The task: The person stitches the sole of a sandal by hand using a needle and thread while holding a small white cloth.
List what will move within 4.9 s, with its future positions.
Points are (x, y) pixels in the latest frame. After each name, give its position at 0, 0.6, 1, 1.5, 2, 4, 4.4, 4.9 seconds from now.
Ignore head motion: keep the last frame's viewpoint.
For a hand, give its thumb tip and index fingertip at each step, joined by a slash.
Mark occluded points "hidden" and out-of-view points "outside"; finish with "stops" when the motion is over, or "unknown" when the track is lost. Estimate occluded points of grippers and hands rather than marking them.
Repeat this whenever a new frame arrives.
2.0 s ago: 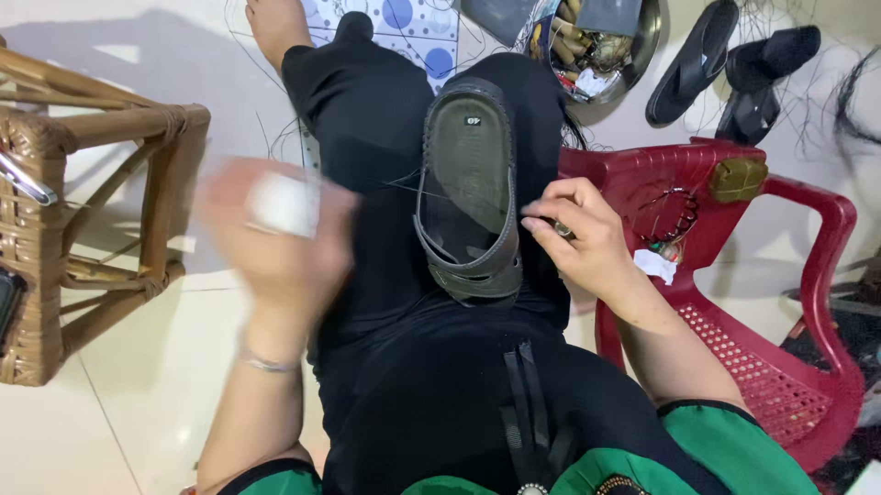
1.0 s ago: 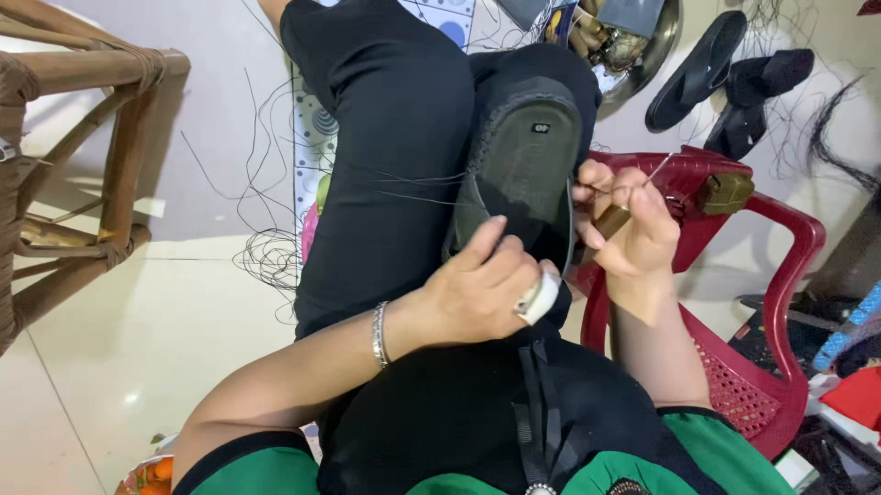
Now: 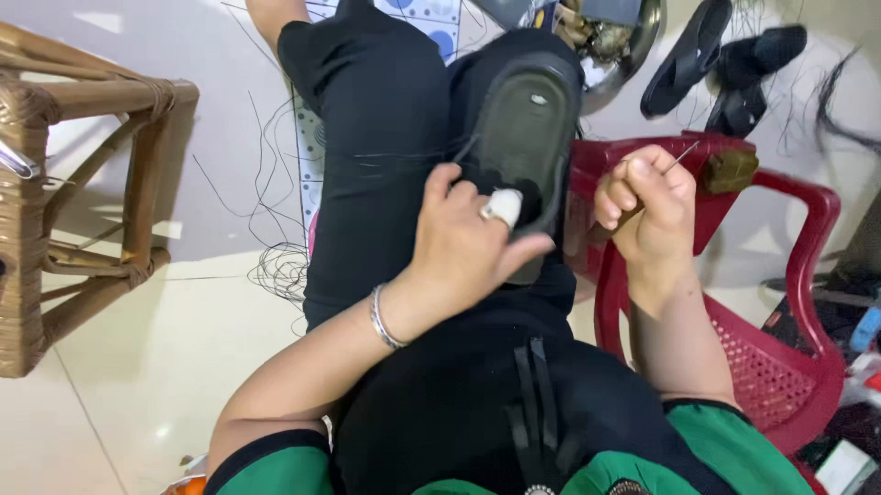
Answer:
dark grey slide sandal: (520, 158) (482, 173) (478, 168) (484, 172) (486, 171) (503, 179) (500, 179) (493, 181)
wooden-handled stitching awl: (640, 199) (689, 235) (540, 226) (608, 171) (560, 231) hidden (651, 194) (547, 244)
black stitching thread: (406, 157) hidden hidden hidden (387, 161) hidden (436, 197) (419, 218)
left hand: (548, 243)/(497, 232) (478, 217)/(460, 182) (480, 217)/(459, 183) (480, 216)/(460, 190) (486, 216)/(465, 189) (475, 196)/(474, 175) (448, 207)/(421, 189) (415, 241)/(399, 238)
right hand: (636, 167)/(625, 178) (651, 197)/(660, 191) (524, 210)/(527, 202) (569, 163)/(573, 147) (544, 234)/(534, 211) (841, 225)/(811, 232) (625, 187)/(639, 168) (512, 238)/(539, 181)

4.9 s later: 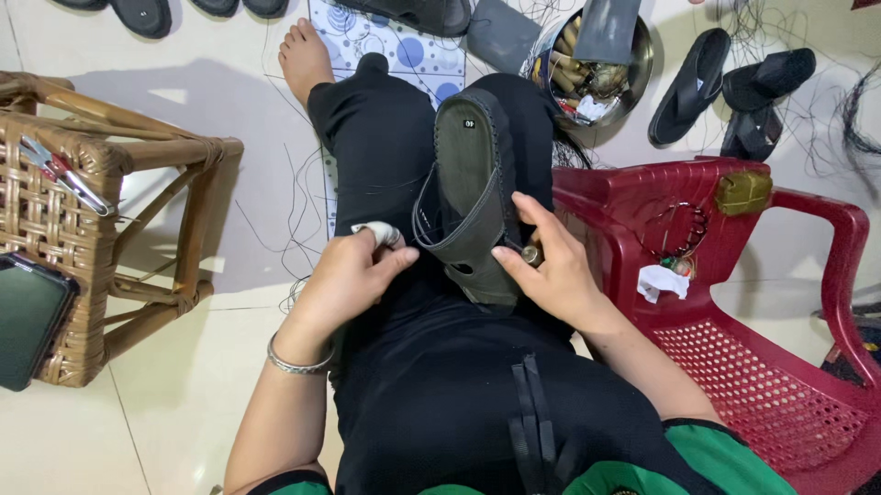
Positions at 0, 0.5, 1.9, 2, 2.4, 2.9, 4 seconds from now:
dark grey slide sandal: (472, 197) (473, 193) (483, 193) (473, 185) (467, 188) (469, 177) (449, 172)
wooden-handled stitching awl: (530, 253) (526, 247) (551, 269) (542, 268) (583, 208) (547, 219) (547, 206)
black stitching thread: (416, 237) (382, 227) (392, 186) stops
left hand: (409, 255)/(397, 255) (340, 229)/(327, 236) (562, 359)/(543, 266) (535, 305)/(532, 233) (485, 264)/(479, 222) (488, 282)/(480, 228) (500, 361)/(466, 330)
right hand: (498, 250)/(516, 196) (504, 245)/(517, 198) (527, 266)/(531, 264) (522, 265)/(527, 265) (573, 220)/(565, 190) (545, 219)/(518, 207) (539, 217)/(529, 215)

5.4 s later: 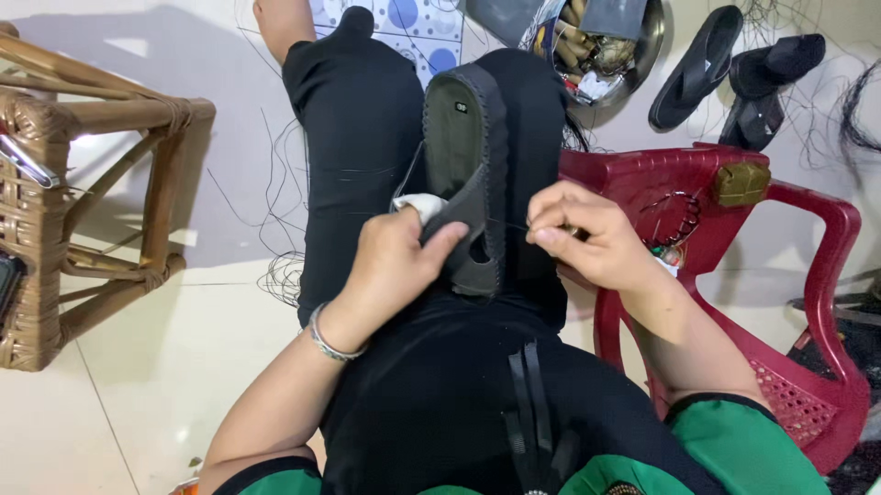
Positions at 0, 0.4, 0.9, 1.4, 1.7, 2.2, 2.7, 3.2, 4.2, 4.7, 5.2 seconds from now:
dark grey slide sandal: (464, 182) (464, 184) (466, 185) (470, 184) (467, 186) (470, 187) (469, 186) (459, 181) (459, 181) (469, 171) (465, 152)
wooden-handled stitching awl: (567, 231) (562, 236) (526, 238) (493, 239) (575, 181) (521, 231) (534, 221) (555, 252) (573, 217) (534, 211) (558, 197)
black stitching thread: (509, 226) hidden hidden hidden hidden hidden hidden (380, 216) (386, 173) (374, 184) (374, 184)
left hand: (459, 234)/(436, 220) (454, 224)/(418, 234) (454, 225)/(425, 219) (460, 222)/(434, 205) (458, 223)/(432, 206) (459, 225)/(435, 212) (455, 228)/(440, 214) (370, 262)/(363, 273) (346, 173)/(343, 159) (456, 252)/(431, 259) (504, 340)/(480, 301)
right hand: (533, 233)/(527, 240) (536, 244)/(532, 263) (556, 216)/(556, 215) (492, 217)/(502, 221) (528, 170)/(528, 171) (497, 216)/(494, 213) (512, 212)/(509, 208) (518, 246)/(513, 248) (575, 216)/(559, 173) (539, 221)/(507, 206) (548, 214)/(518, 199)

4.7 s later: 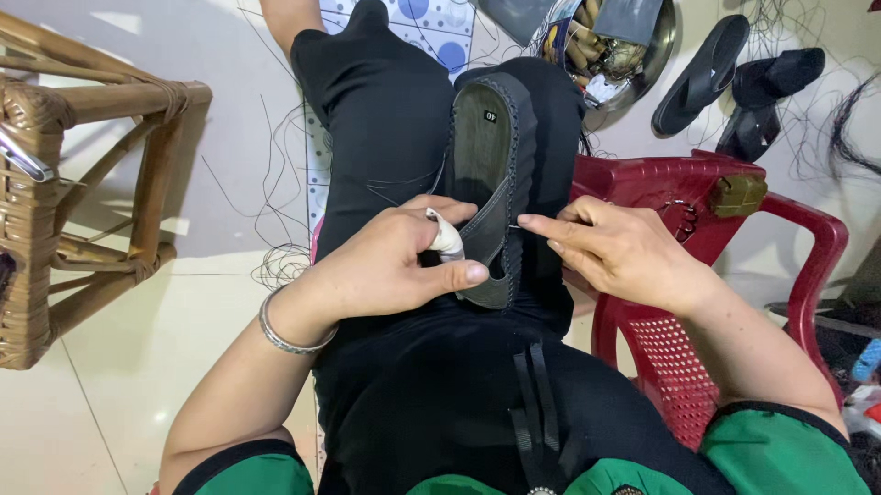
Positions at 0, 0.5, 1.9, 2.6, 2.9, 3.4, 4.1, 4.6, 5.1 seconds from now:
dark grey slide sandal: (490, 187) (487, 167) (484, 177) (499, 183) (486, 179) (498, 188) (516, 237) (518, 248) (505, 166)
wooden-handled stitching awl: (553, 231) (576, 217) (537, 229) (547, 227) (555, 230) (669, 221) (612, 227) (593, 248) (685, 208)
black stitching thread: (402, 187) (402, 187) (402, 187) (470, 205) (497, 212) (541, 224) hidden hidden (570, 215)
left hand: (479, 274)/(449, 276) (526, 366)/(497, 320) (518, 350)/(479, 304) (481, 251)/(469, 247) (495, 235)/(492, 233) (481, 222)/(470, 211) (567, 167)/(542, 128) (570, 163)/(543, 148) (546, 255)/(519, 189)
right hand: (558, 241)/(527, 225) (565, 232)/(535, 215) (538, 237)/(541, 223) (540, 233)/(537, 218) (535, 235)/(537, 217) (649, 245)/(620, 203) (583, 222)/(585, 221) (576, 243)/(567, 238) (711, 164)/(712, 173)

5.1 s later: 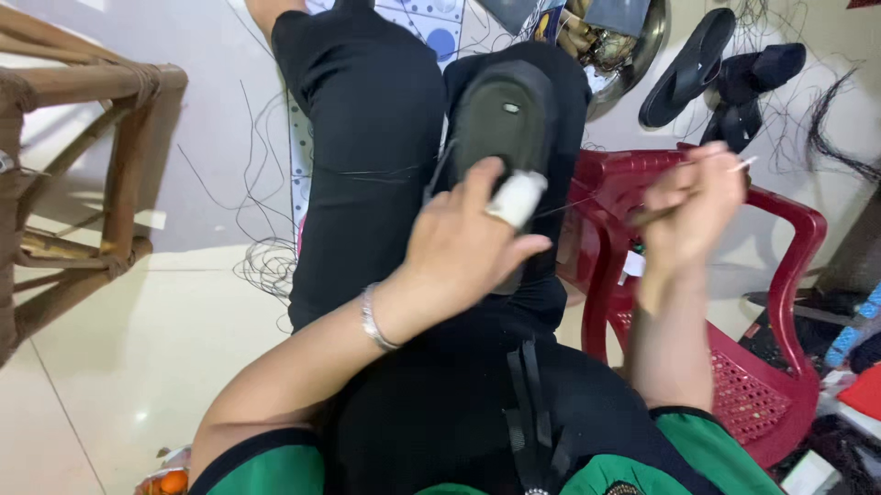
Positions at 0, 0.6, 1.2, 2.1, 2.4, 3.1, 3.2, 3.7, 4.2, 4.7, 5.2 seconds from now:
dark grey slide sandal: (500, 158) (505, 177) (505, 177) (485, 187) (485, 180) (484, 195) stops
wooden-handled stitching awl: (674, 201) (656, 223) (574, 237) (563, 226) (555, 218) (533, 227) (532, 226) (604, 245) hidden hidden hidden
black stitching thread: (562, 208) (426, 198) (359, 158) (387, 190) (387, 190) (466, 212) (478, 215) (537, 231) (444, 189) (376, 187) (391, 189)
left hand: (540, 249)/(513, 181) (424, 234)/(423, 248) (158, 5)/(215, 42) (469, 326)/(455, 320) (509, 385)/(489, 345) (465, 251)/(453, 249) (472, 236)/(474, 237) (431, 189)/(444, 157) (420, 187)/(428, 164) (214, 80)/(207, 55) (408, 228)/(390, 246)
right hand: (700, 157)/(701, 165) (661, 206)/(656, 175) (619, 173)/(589, 212) (556, 237)/(519, 224) (543, 237)/(525, 226) (519, 232)/(514, 209) (519, 233)/(514, 211) (606, 254)/(596, 240) (549, 219)/(532, 208) (810, 197)/(826, 189) (584, 210)/(569, 176)

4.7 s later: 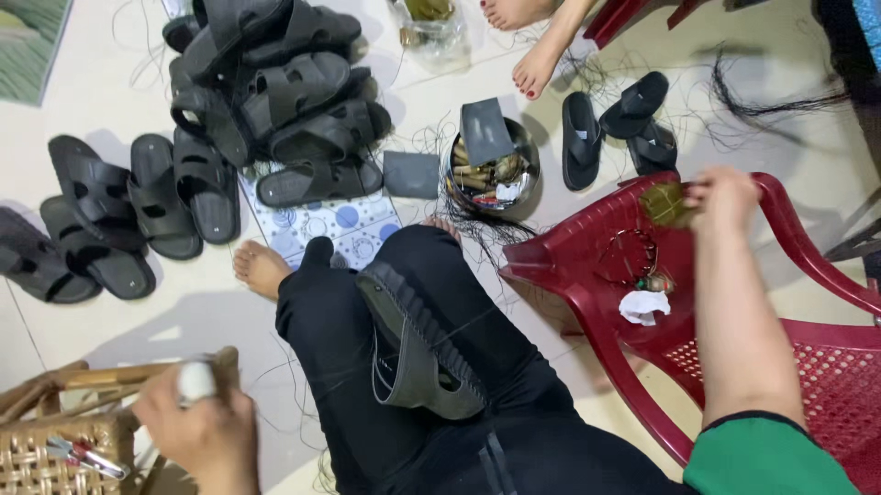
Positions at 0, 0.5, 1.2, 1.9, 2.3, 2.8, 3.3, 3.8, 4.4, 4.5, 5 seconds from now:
dark grey slide sandal: (416, 344) (416, 344) (416, 344) (412, 329) (408, 328) (389, 326) (393, 322) (398, 328) stops
wooden-handled stitching awl: hidden hidden hidden (464, 328) (460, 327) (469, 319) (457, 323) (443, 334) (500, 278) (537, 271) (477, 355)
black stitching thread: (344, 368) (349, 365) (357, 360) hidden hidden (345, 380) (345, 380) (384, 355) (434, 322) (437, 327) (344, 349)
left hand: (219, 361)/(210, 351) (358, 390)/(357, 408) (282, 331)/(316, 352) (397, 391)/(399, 398) (406, 401)/(407, 420) (441, 458)/(425, 438) (465, 474)/(460, 424) (370, 388)/(365, 394) (394, 356)/(390, 362) (371, 354)/(368, 342) (420, 395)/(407, 385)
right hand: (703, 180)/(705, 169) (483, 307)/(458, 292) (461, 313)/(476, 341) (470, 331)/(438, 326) (467, 332)/(436, 333) (473, 332)/(442, 331) (461, 321)/(448, 319) (445, 342)/(443, 326) (504, 294)/(472, 275) (531, 294)/(498, 266) (482, 344)/(478, 349)

